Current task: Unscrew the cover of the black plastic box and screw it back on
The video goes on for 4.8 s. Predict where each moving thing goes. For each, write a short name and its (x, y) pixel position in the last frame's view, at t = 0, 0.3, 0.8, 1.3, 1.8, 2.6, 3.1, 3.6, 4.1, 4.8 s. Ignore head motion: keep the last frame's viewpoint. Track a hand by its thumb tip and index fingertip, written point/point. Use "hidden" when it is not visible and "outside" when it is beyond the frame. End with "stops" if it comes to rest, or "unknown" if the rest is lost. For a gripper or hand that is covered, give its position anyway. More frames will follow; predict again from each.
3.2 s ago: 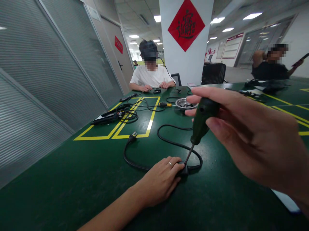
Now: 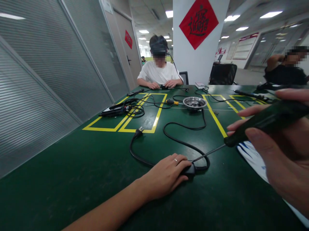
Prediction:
green-handled screwdriver: (244, 133) (248, 133) (236, 129) hidden hidden (231, 172) stops
black plastic box cover: (186, 167) (186, 167) (187, 167) (173, 157) (163, 153) (170, 152) (170, 150) (170, 151) (164, 152) (164, 151)
black plastic box base: (186, 173) (187, 173) (188, 173) (174, 164) (164, 160) (170, 158) (170, 156) (170, 157) (164, 159) (164, 158)
circuit board with black power cord: (185, 170) (185, 170) (187, 169) (172, 159) (163, 156) (170, 154) (170, 152) (170, 154) (164, 155) (164, 154)
left hand: (187, 179)/(193, 166) (187, 178)/(193, 166) (188, 178)/(193, 166) (176, 166)/(182, 153) (169, 161)/(170, 150) (170, 161)/(169, 148) (168, 157)/(167, 149) (170, 159)/(169, 151) (161, 163)/(162, 151) (161, 164)/(162, 150)
right hand: (243, 137)/(279, 95) (248, 136)/(287, 91) (235, 127)/(236, 81) unknown

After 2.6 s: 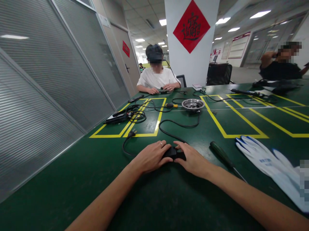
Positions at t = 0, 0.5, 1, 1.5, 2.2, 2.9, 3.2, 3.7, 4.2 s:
black plastic box cover: (173, 151) (173, 150) (173, 151) (168, 153) (168, 151) (166, 152) (168, 151) (169, 151) (169, 145)
black plastic box base: (173, 157) (173, 155) (173, 157) (167, 159) (167, 158) (166, 158) (167, 157) (168, 158) (169, 160)
circuit board with black power cord: (173, 154) (173, 152) (173, 153) (167, 155) (167, 154) (166, 155) (167, 154) (168, 154) (170, 156)
left hand: (174, 160)/(172, 149) (171, 157)/(170, 149) (173, 158)/(172, 151) (166, 163)/(166, 151) (166, 164)/(165, 151) (165, 163)/(165, 152) (165, 163)/(165, 151) (166, 160)/(167, 149) (165, 153)/(164, 143)

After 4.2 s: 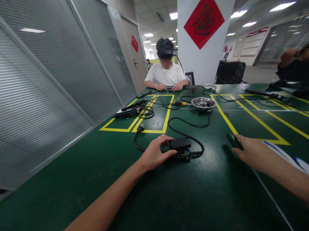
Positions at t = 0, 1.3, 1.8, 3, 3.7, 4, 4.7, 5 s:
black plastic box cover: (180, 143) (229, 144) (217, 145) (223, 148) (223, 148) (223, 148) (228, 152) (233, 143)
black plastic box base: (180, 158) (179, 158) (180, 156) (203, 178) (199, 178) (203, 179) (196, 178) (196, 176)
circuit board with black power cord: (181, 155) (179, 151) (175, 141) (203, 173) (200, 172) (202, 173) (196, 172) (197, 171)
left hand: (176, 152)/(176, 141) (178, 154)/(179, 147) (174, 143)/(173, 137) (197, 188)/(204, 161) (192, 179)/(205, 166) (195, 181)/(209, 166) (195, 183)/(204, 161) (192, 165)/(196, 154)

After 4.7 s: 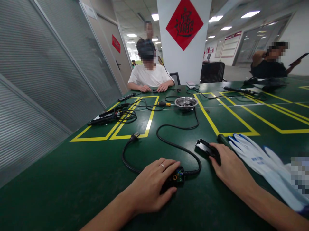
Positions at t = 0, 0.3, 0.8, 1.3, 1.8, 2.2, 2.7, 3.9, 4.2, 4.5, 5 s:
green-handled screwdriver: (232, 153) (232, 153) (232, 153) (232, 153) (243, 169) (247, 149) (254, 142) (239, 154) (238, 154) (242, 153) (263, 146)
black plastic box cover: (207, 150) (209, 141) (168, 164) (173, 172) (177, 173) (177, 172) (176, 171) (177, 171) (176, 171) (178, 171) (179, 171)
black plastic box base: (174, 184) (172, 182) (173, 184) (174, 180) (178, 181) (177, 180) (177, 178) (178, 178) (177, 179) (179, 177) (180, 177)
small black screw: hidden (196, 144) (196, 144) (196, 144) (196, 144) (196, 144) (196, 144) (185, 162) (184, 164) (187, 163) hidden
left hand: (173, 189)/(182, 164) (169, 170)/(173, 157) (171, 177)/(175, 158) (172, 183)/(181, 166) (180, 187)/(184, 161) (177, 185)/(186, 167) (176, 183)/(185, 170) (177, 183)/(184, 168) (181, 185)/(183, 160) (182, 183)/(189, 164) (182, 181)/(190, 167)
right hand: (212, 158)/(209, 146) (213, 154)/(216, 139) (201, 181)/(198, 163) (209, 169)/(204, 161) (223, 153)/(228, 145) (243, 137)/(236, 132) (250, 140)/(251, 137) (242, 150)/(245, 146) (241, 151)/(244, 147) (248, 147)/(250, 144) (267, 139)/(279, 127)

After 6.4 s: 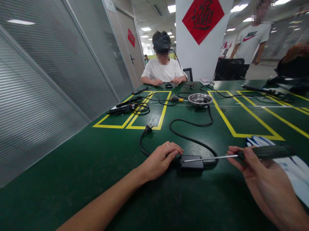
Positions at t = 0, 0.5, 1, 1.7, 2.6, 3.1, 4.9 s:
green-handled screwdriver: (243, 155) (241, 156) (275, 150) hidden (245, 117) (247, 118) hidden
black plastic box cover: (191, 161) (192, 161) (197, 162) (197, 161) (197, 162) (197, 162) (192, 161)
black plastic box base: (191, 167) (192, 168) (198, 167) (198, 167) (198, 169) (198, 168) (192, 168)
left hand: (178, 151)/(185, 156) (183, 164)/(185, 166) (192, 173)/(202, 164) (192, 172)/(203, 165) (192, 173)/(203, 164) (192, 171)/(203, 164) (186, 172)/(191, 156)
right hand: (245, 149)/(244, 148) (244, 149)/(242, 148) (278, 144)/(295, 130) unknown

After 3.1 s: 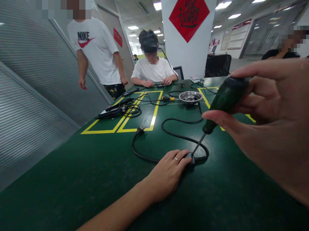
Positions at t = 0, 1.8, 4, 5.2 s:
green-handled screwdriver: (215, 116) hidden (181, 132) (244, 170)
black plastic box base: (188, 164) (183, 166) (182, 166) (187, 164)
left hand: (183, 169)/(193, 160) (177, 169)/(181, 154) (178, 169)/(179, 157) (188, 165)/(188, 154)

